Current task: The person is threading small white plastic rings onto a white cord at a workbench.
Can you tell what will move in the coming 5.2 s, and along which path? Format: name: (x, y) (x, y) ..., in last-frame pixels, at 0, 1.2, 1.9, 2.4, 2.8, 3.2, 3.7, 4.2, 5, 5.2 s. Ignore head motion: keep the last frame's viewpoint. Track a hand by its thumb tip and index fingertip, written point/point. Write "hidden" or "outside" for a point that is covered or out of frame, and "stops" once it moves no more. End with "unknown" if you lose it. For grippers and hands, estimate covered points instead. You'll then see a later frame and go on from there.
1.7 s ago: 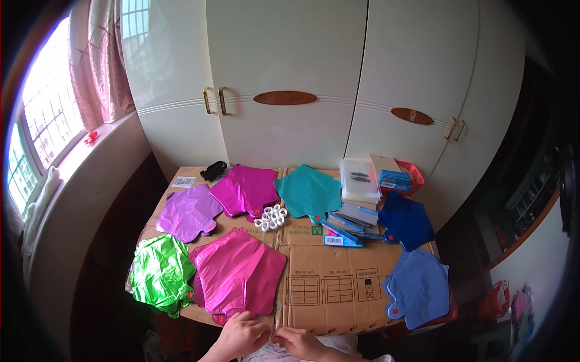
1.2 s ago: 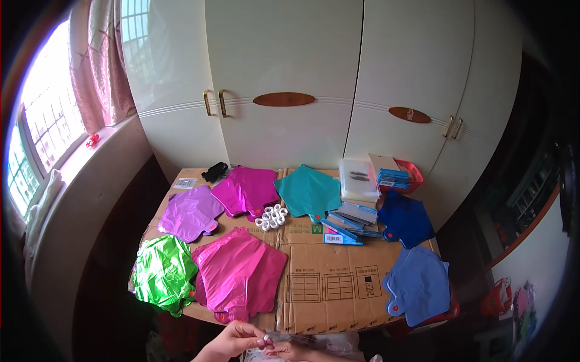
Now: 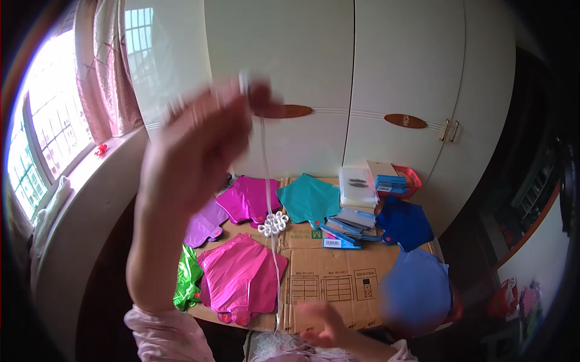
white ribbon coil: (245, 84) (289, 287) (284, 288) (288, 303) (273, 315) (260, 334) (254, 325) (246, 314) (271, 312) (276, 308)
left hand: (225, 86)/(248, 84) (285, 296)/(291, 291) (281, 297)/(288, 291) (281, 304)/(289, 300) (265, 312)/(272, 311) (256, 338)/(259, 336) (257, 357)/(258, 353) (247, 321)/(246, 321) (265, 311)/(278, 309) (265, 307)/(275, 305)
right hand: (297, 337)/(298, 309) (290, 307)/(290, 304) (289, 306)/(288, 303) (290, 301)/(289, 296) (282, 311)/(281, 309) (266, 339)/(264, 334) (263, 357)/(260, 355) (272, 360)/(269, 356) (286, 301)/(284, 300) (284, 316)/(280, 313)

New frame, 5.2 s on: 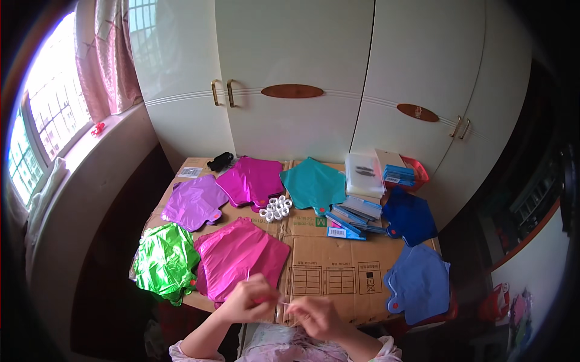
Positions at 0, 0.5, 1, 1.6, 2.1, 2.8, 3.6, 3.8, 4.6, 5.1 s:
white ribbon coil: (282, 300) (275, 291) (280, 300) (292, 295) (289, 286) (286, 290) (282, 288) (281, 282) (297, 211) (292, 211)
left hand: (271, 299)/(281, 297) (266, 310)/(275, 304) (272, 305)/(281, 304) (293, 298)/(294, 295) (284, 291)/(291, 289) (287, 298)/(289, 293) (283, 289)/(274, 276) (281, 283)/(270, 270) (258, 278)/(256, 272) (250, 288)/(248, 284)
right hand: (290, 309)/(286, 306) (279, 312)/(278, 311) (283, 304)/(283, 299) (293, 291)/(299, 288) (298, 287)/(294, 283) (294, 293)/(294, 288) (292, 292)/(291, 286) (289, 290)/(289, 283) (298, 211)/(301, 209) (294, 206)/(294, 205)

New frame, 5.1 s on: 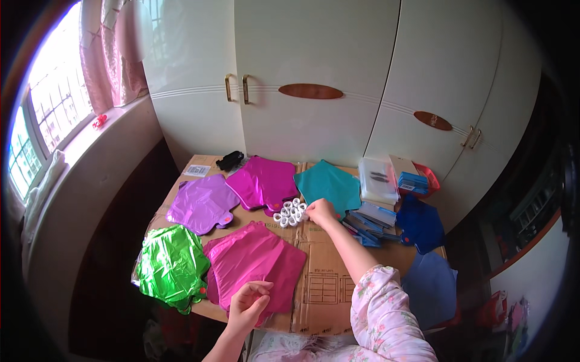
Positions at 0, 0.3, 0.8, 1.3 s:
left hand: (267, 298)/(266, 293) (282, 345)/(281, 341) (289, 345)/(284, 336) (217, 340)/(215, 337)
right hand: (308, 210)/(308, 209) (320, 216)/(316, 214) (327, 355)/(321, 350) (328, 348)/(327, 338)

